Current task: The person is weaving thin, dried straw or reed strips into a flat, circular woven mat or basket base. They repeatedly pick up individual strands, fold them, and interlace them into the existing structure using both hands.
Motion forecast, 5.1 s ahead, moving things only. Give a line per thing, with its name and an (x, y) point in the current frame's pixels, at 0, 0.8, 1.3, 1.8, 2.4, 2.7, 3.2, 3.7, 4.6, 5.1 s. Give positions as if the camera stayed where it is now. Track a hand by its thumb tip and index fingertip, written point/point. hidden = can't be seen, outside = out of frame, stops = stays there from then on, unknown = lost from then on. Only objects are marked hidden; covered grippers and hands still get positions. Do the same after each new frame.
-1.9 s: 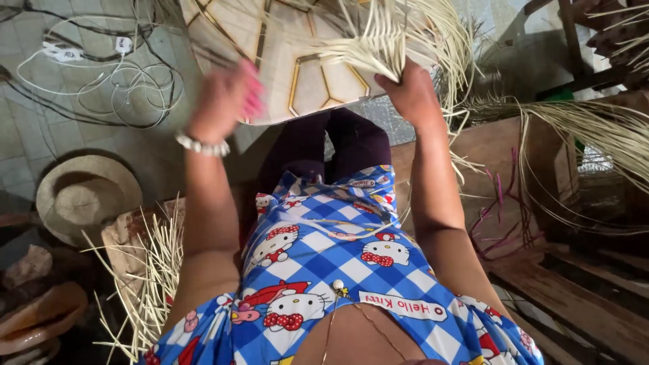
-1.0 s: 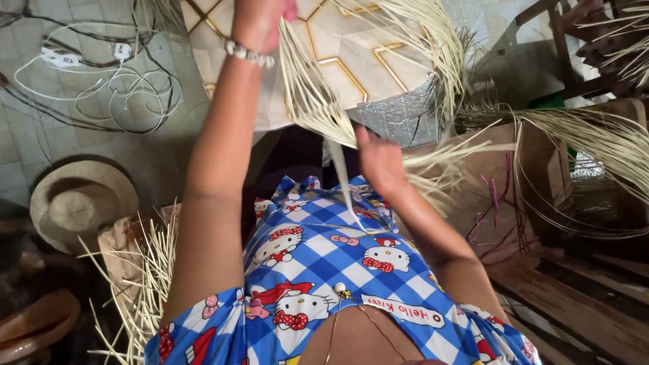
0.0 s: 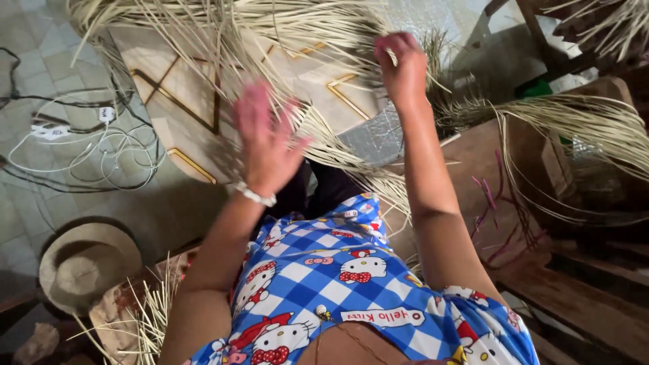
single straw strand: hidden (339, 83) (414, 128) (477, 180) (455, 227) (524, 246) (352, 244) (328, 233) (346, 216) (328, 252)
left hand: (318, 133)/(294, 96) (318, 141)/(308, 112) (316, 148)/(307, 122) (371, 157)/(389, 151) (408, 253)/(414, 245) (398, 275)/(393, 235) (329, 268)/(322, 277) (304, 253)/(299, 260) (325, 233)/(331, 229) (353, 283)/(344, 278)
right hand: (377, 49)/(375, 40) (344, 88)/(348, 86) (452, 150)/(454, 154) (614, 253)/(637, 237) (501, 227)/(495, 229) (470, 243)/(471, 243) (388, 223)/(384, 221) (380, 216)/(369, 204) (381, 210)/(369, 207) (349, 269)/(352, 269)

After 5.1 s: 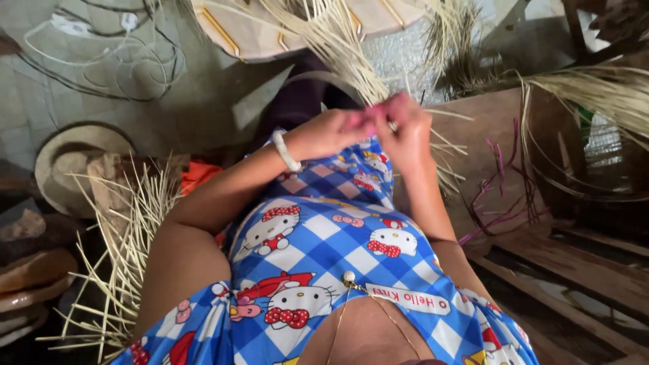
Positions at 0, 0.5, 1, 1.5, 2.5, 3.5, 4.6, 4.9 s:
single straw strand: (350, 89) (340, 92) (358, 84) (359, 92) (408, 28) (400, 71) (393, 56) (419, 64)
left hand: (370, 123)/(359, 130) outside (368, 2)/(383, 14) outside (405, 33)/(407, 49) (397, 65)/(404, 86) (399, 66)/(395, 73) (399, 70)/(398, 75)
right hand: (368, 111)/(370, 115) (365, 140)/(362, 142) (362, 108)/(356, 116) (369, 152)/(364, 160) (423, 70)/(425, 58) (434, 47)/(433, 47) (447, 52)/(458, 48) (417, 61)/(419, 62)

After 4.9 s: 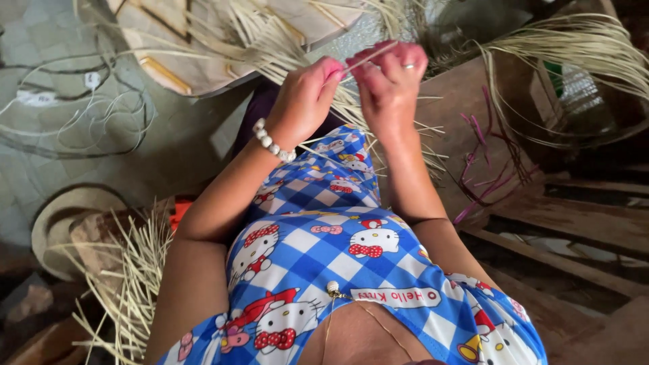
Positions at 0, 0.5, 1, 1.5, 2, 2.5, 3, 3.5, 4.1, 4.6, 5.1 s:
single straw strand: (355, 64) (345, 83) (309, 73) (316, 90) (308, 85) (315, 67) (277, 110) (275, 91) (320, 82) (229, 83) (309, 84)
left hand: (338, 74)/(339, 79) (338, 96)/(334, 102) (328, 74)/(338, 66) (334, 107)/(348, 97) (324, 97)/(332, 110) (313, 49)/(311, 39) (250, 33)/(268, 47) (215, 23)/(210, 24) (311, 91)/(312, 89) (303, 84)/(301, 86) (294, 91)/(295, 100)
right hand: (350, 62)/(353, 63) (344, 93)/(344, 91) (412, 81)/(408, 74) (343, 64)/(347, 68) (343, 30)/(349, 30) (314, 62)/(310, 71) (333, 31)/(328, 42) (319, 132)/(314, 128) (322, 86)/(318, 78) (327, 85)/(323, 78) (345, 70)/(340, 67)

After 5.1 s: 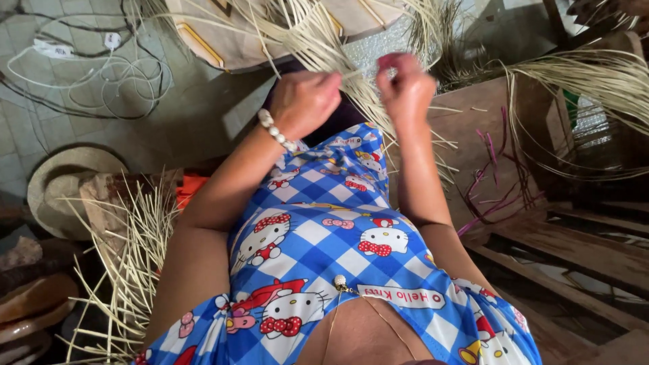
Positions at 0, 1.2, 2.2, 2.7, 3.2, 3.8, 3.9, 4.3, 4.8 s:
partly woven straw mat: (309, 34) (309, 34) outside outside outside outside outside outside outside
single straw strand: (350, 75) (283, 38) outside (219, 15) (214, 15) (211, 17) (208, 15) (213, 21) (212, 20)
left hand: (335, 80)/(335, 88) (217, 40)/(223, 11) outside (299, 3)/outside (288, 7)/(289, 7) (296, 2)/(292, 3) outside/(290, 3) outside/(291, 2) outside/(285, 1)
right hand: (388, 67)/(383, 64) (337, 39)/(330, 43) outside outside outside outside outside outside outside

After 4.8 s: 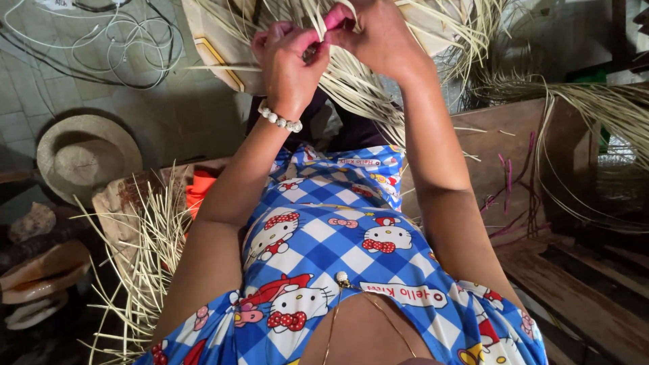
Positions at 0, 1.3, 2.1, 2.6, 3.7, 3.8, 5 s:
left hand: (326, 43)/(320, 52) (323, 35)/(314, 40) (324, 37)/(319, 39) (324, 29)/(315, 40) (326, 36)/(320, 39) (328, 38)/(321, 39) (334, 40)/(335, 42)
right hand: (327, 38)/(329, 32) (335, 19)/(336, 23) (337, 38)/(336, 41) (352, 50)/(357, 40) (333, 31)/(337, 30) (328, 35)/(336, 30) (332, 47)/(351, 43)

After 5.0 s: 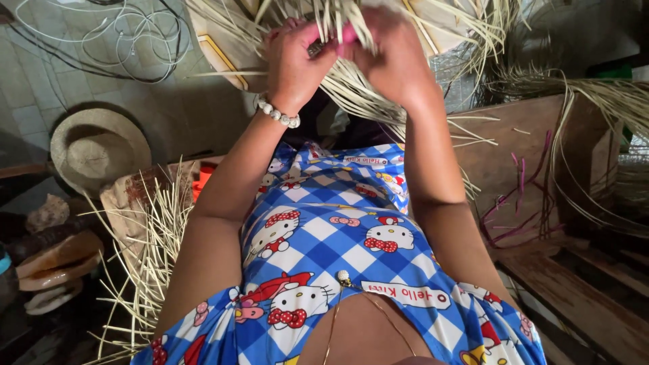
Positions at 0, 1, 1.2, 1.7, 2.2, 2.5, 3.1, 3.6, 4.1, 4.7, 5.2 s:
left hand: (338, 38)/(339, 40) (335, 43)/(320, 45) (333, 40)/(319, 48) (334, 35)/(320, 43) (336, 38)/(326, 49) (336, 32)/(328, 35) (332, 33)/(326, 32) (336, 38)/(330, 35) (340, 39)/(311, 50) (343, 46)/(328, 56) (340, 40)/(337, 36)
right hand: (335, 46)/(355, 42) (343, 35)/(351, 38) (350, 34)/(355, 28) (339, 28)/(342, 26) (328, 34)/(347, 30) (343, 43)/(353, 48) (341, 49)/(349, 47) (353, 34)/(359, 28) (352, 28)/(372, 35) (343, 34)/(361, 36) (352, 57)/(348, 46)

